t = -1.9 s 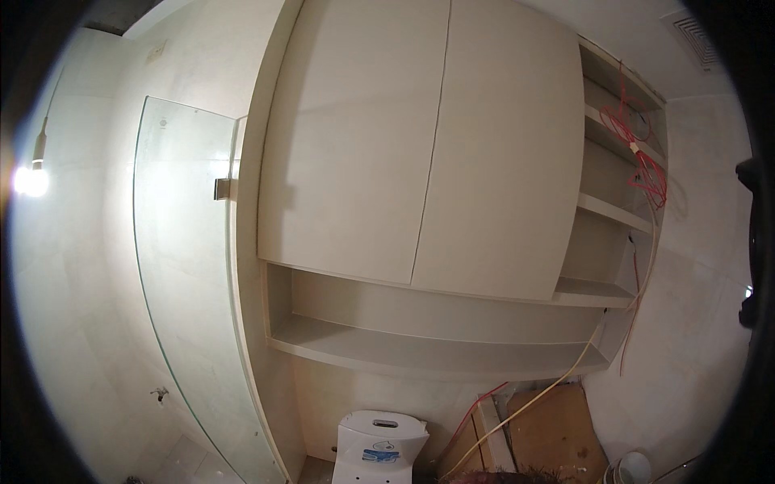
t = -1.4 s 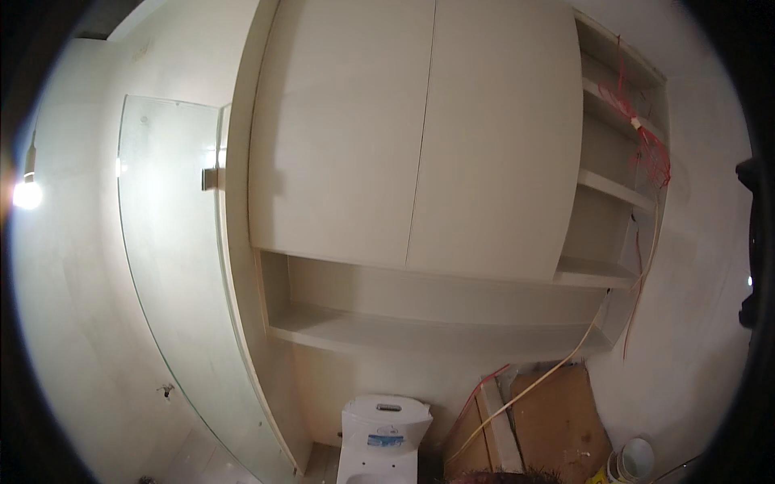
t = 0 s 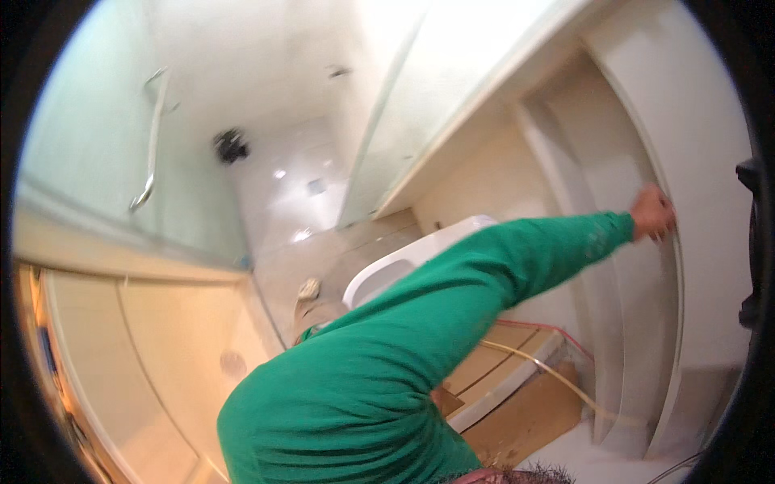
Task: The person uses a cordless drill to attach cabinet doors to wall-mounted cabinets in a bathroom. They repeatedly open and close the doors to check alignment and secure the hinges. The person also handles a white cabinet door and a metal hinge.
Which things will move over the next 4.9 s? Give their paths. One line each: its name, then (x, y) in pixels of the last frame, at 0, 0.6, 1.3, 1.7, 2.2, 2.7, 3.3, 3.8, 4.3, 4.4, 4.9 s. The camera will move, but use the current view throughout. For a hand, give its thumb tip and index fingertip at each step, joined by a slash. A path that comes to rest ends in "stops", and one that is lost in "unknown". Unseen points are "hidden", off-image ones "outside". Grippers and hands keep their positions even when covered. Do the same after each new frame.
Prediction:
gray and yellow cordless drill: hidden (388, 309) (235, 302) (196, 374) (101, 385) (70, 399) hidden hidden hidden hidden hidden
black drill battery pack: hidden hidden hidden hidden (127, 398) (107, 434) (77, 427) hidden hidden hidden hidden
left hand: (672, 217)/(671, 223) (331, 271)/(333, 265) (249, 335)/(250, 331) (239, 376)/(242, 374) (177, 390)/(180, 382) (103, 425)/(101, 415) (79, 421)/(82, 418) (77, 428)/(81, 427) unknown
right hand: (416, 375)/(417, 381) (384, 325)/(397, 324) (243, 341)/(231, 325) (214, 395)/(200, 385) (116, 403)/(115, 399) (79, 421)/(80, 419) unknown

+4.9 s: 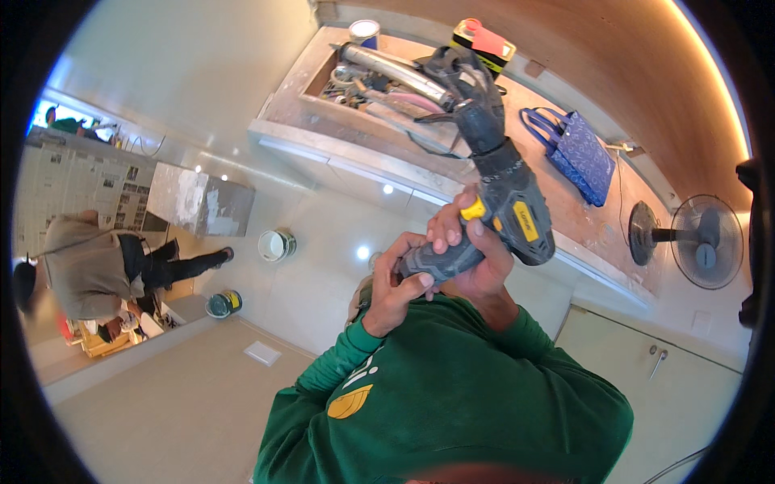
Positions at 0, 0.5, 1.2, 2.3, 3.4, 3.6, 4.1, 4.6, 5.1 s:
gray and yellow cordless drill: (507, 201) (553, 172) (610, 141) hidden hidden hidden hidden hidden hidden
black drill battery pack: (411, 265) (464, 223) (386, 236) (319, 233) (190, 311) (179, 289) (179, 296) (153, 300) (146, 290)
left hand: (433, 277)/(433, 249) (485, 229)/(480, 214) (378, 241)/(385, 231) (324, 244)/(314, 225) (190, 323)/(199, 321) (186, 331)/(187, 330) (192, 347)/(192, 347) (171, 346)/(171, 345) (135, 337)/(136, 336)
right hand: (479, 219)/(461, 197) (536, 172)/(517, 160) (587, 133)/(588, 132) (418, 168)/(415, 147) (193, 317)/(187, 315) (183, 296)/(179, 293) (182, 302)/(178, 294) (153, 308)/(155, 303) (144, 294)/(147, 291)

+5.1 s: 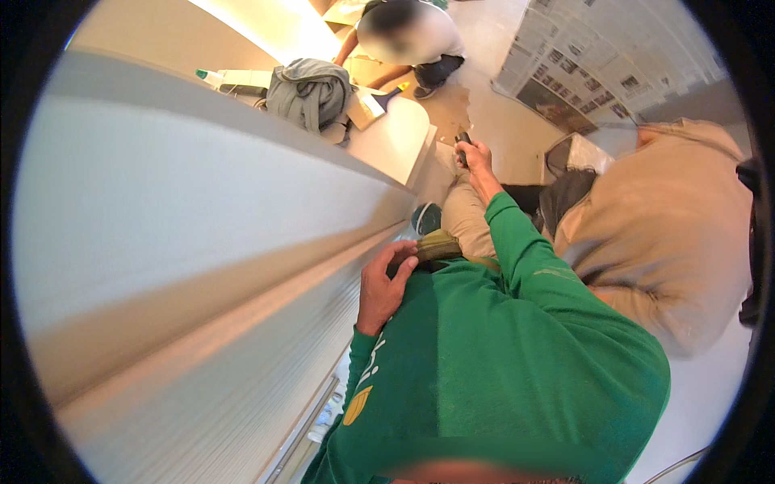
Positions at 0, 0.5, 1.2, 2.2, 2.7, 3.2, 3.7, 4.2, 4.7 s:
black drill battery pack: (463, 149) (487, 125) (467, 86) (238, 43) (211, 74) (205, 89) (205, 93) (208, 96) (207, 100)
left hand: (414, 259)/(412, 244) (436, 149)/(429, 144) (425, 150)/(419, 150) (394, 61)/(379, 66) (396, 51)/(384, 63) (364, 47)/(368, 73) (381, 52)/(379, 75) (391, 53)/(385, 73) (393, 51)/(388, 67)
right hand: (457, 145)/(459, 144) (484, 114)/(484, 117) (467, 78)/(466, 78) (245, 46)/(236, 42) (219, 75)/(208, 75) (211, 87)/(200, 94) (208, 94)/(200, 93) (208, 104)/(210, 96) (211, 109)/(210, 96)

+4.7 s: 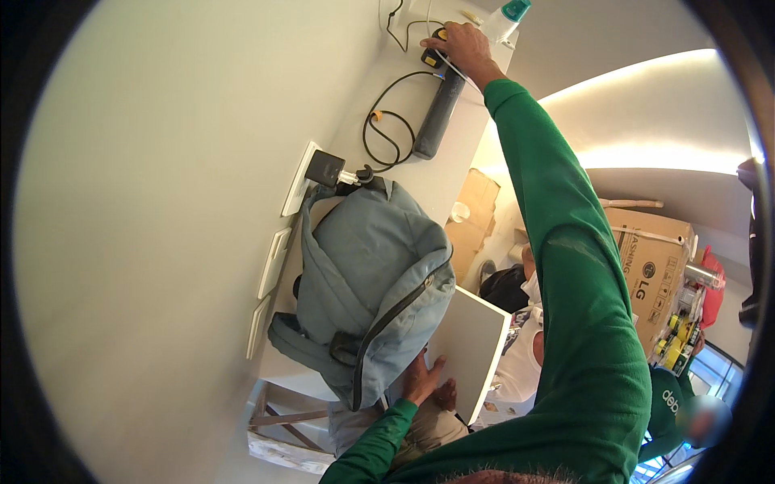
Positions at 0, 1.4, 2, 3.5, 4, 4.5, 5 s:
white cabinet door with hinges: (470, 345) (470, 345) (447, 367) outside outside hidden (135, 454)
left hand: (442, 359)/(425, 339) (430, 384)/(417, 364) (399, 407)/(389, 383) (311, 420)/(304, 407) (254, 419)/(255, 408) (206, 421)/(213, 408) (164, 418)/(154, 408)
right hand: (418, 43)/(451, 40) (517, 115)/(528, 109) (468, 318)/(492, 303) outside outside outside (121, 473)/(113, 470)

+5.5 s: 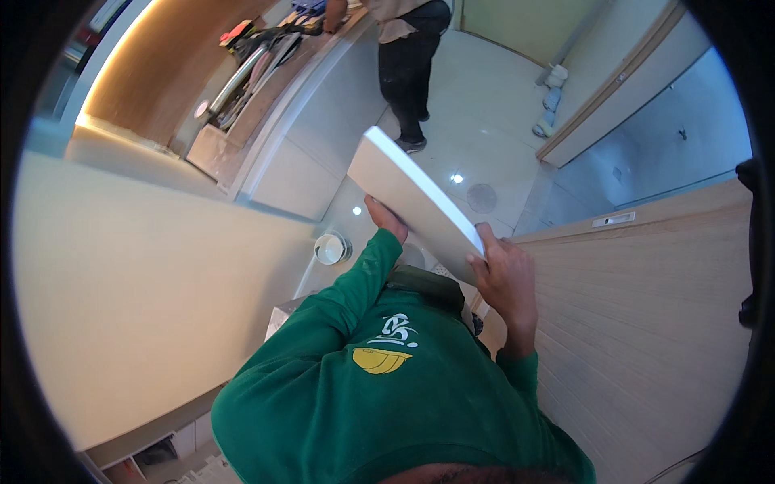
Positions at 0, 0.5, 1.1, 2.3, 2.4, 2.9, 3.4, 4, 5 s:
white cabinet door with hinges: (418, 206) (502, 117) (555, 29) outside outside outside outside outside outside
left hand: (367, 190)/(384, 184) (431, 88)/(447, 96) outside outside outside outside outside outside (460, 4)/(467, 12)
right hand: (472, 257)/(480, 238) (552, 143)/(555, 144) (600, 73)/(599, 76) (548, 5)/(537, 12) (544, 10)/(534, 17) (552, 12)/(543, 14) outside outside outside

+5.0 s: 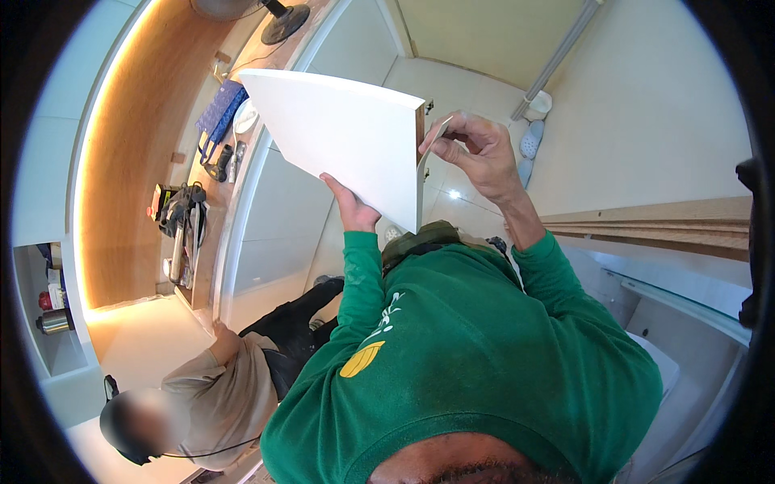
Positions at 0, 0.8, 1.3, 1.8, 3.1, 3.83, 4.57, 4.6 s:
white cabinet door with hinges: (349, 139) (345, 139) (281, 129) (224, 151) (158, 176) (169, 184) (173, 172) (157, 176)
left hand: (319, 174)/(347, 153) (338, 188)/(365, 156) (309, 165)/(293, 159) (242, 162)/(224, 156) (175, 182)/(170, 192) (176, 194)/(172, 203) (183, 188)/(177, 195) (183, 188)/(176, 195)
right hand: (430, 147)/(430, 143) (394, 138)/(413, 113) (293, 99)/(297, 81) (224, 138)/(207, 133) (152, 175)/(147, 189) (232, 144)/(229, 142) (155, 165)/(145, 165) (150, 174)/(139, 176)

